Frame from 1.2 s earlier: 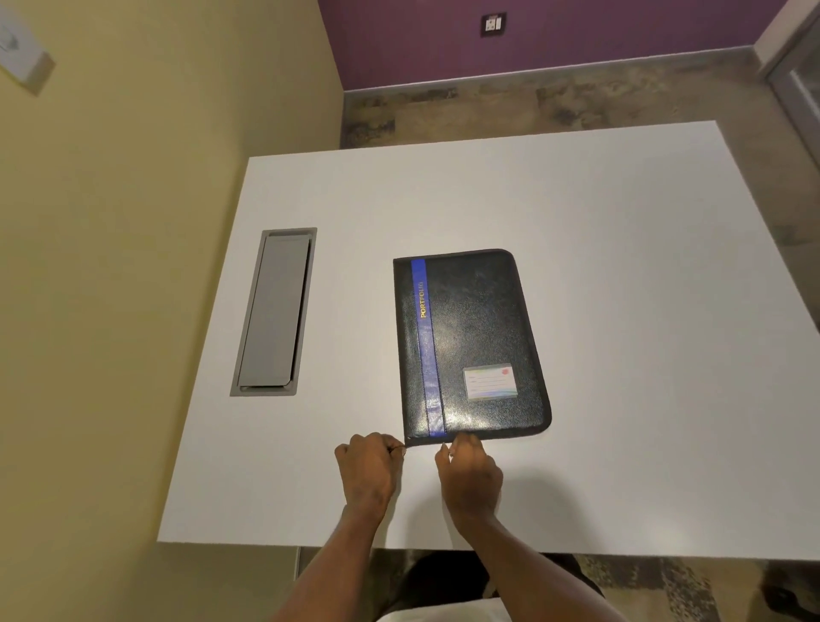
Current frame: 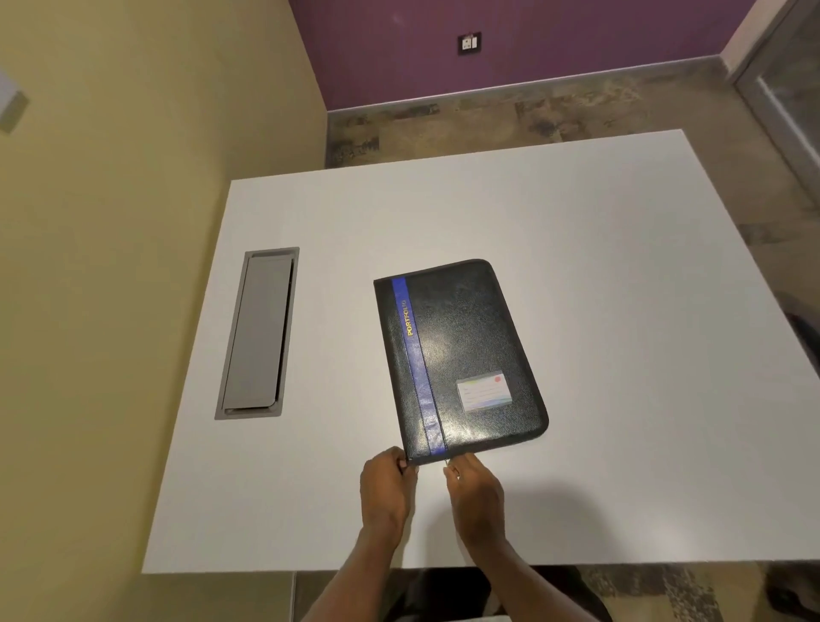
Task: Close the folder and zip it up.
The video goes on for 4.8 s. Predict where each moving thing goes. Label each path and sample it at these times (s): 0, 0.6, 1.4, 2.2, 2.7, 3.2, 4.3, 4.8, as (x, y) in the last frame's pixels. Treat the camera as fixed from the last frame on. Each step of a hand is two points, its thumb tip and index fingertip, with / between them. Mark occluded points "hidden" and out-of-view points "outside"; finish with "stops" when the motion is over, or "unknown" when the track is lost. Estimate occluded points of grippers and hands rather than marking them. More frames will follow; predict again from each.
left hand: (409, 469)/(408, 478) (413, 468)/(413, 468) (475, 468)/(471, 400) (519, 441)/(544, 402) (526, 439)/(547, 393) (535, 430)/(553, 385) (519, 453)/(528, 423) (513, 302)/(479, 249)
right hand: (454, 470)/(451, 478) (491, 467)/(490, 473) (543, 446)/(550, 450) (547, 461)/(555, 458) (553, 440)/(555, 435) (568, 417)/(563, 422) (525, 312)/(533, 318) (525, 310)/(529, 315)

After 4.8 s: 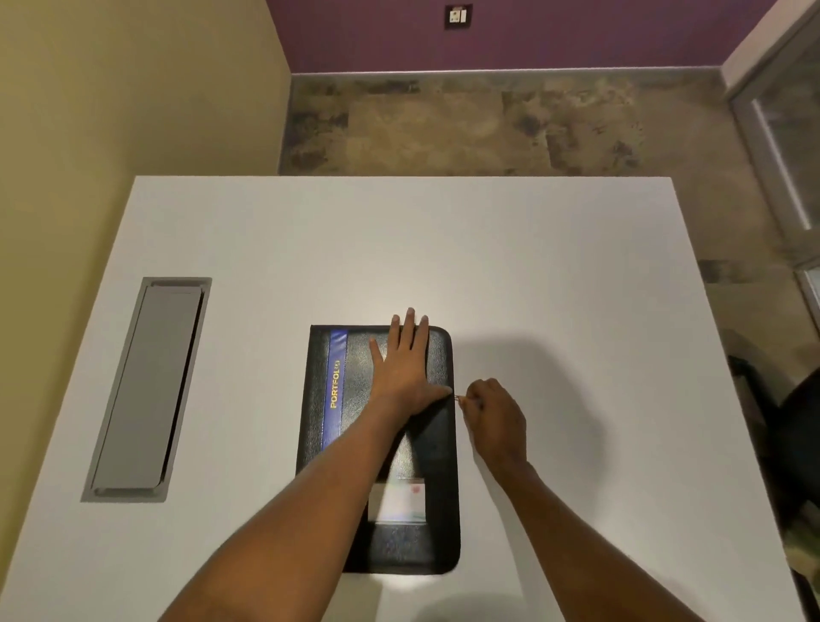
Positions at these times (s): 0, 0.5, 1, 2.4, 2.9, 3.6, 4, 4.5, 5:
black zip portfolio folder with blue stripe: (378, 442) (380, 442) (385, 446) (382, 444) (381, 453) (381, 447) (360, 406) (325, 306) (322, 309)
left hand: (453, 388)/(421, 317) (440, 358)/(424, 321) (448, 363)/(440, 328) (337, 353)/(331, 329) (341, 395)/(326, 361) (335, 472)/(308, 450) (305, 428)/(286, 399) (276, 330)/(257, 307) (278, 327)/(257, 313)
right hand: (467, 397)/(470, 405) (469, 387)/(472, 397) (462, 330)/(461, 333) (347, 317)/(350, 319) (392, 372)/(419, 336) (417, 478)/(454, 463) (401, 428)/(440, 411) (362, 328)/(402, 308) (365, 330)/(389, 307)

